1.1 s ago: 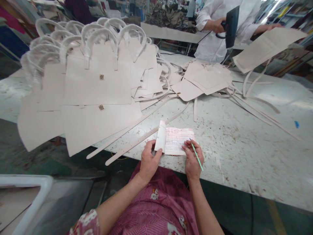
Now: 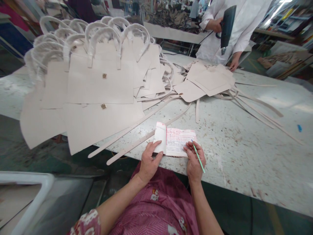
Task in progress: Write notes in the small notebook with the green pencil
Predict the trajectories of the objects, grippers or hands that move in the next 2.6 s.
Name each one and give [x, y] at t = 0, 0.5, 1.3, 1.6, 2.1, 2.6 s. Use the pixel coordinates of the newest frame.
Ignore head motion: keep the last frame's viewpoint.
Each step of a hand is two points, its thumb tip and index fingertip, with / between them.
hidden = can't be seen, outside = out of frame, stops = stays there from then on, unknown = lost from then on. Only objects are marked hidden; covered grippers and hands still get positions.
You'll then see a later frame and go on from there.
right hand: [188, 149]/[194, 144] [190, 149]/[196, 144] [191, 149]/[200, 143] [191, 150]/[200, 143] [191, 151]/[200, 143] [187, 151]/[194, 141]

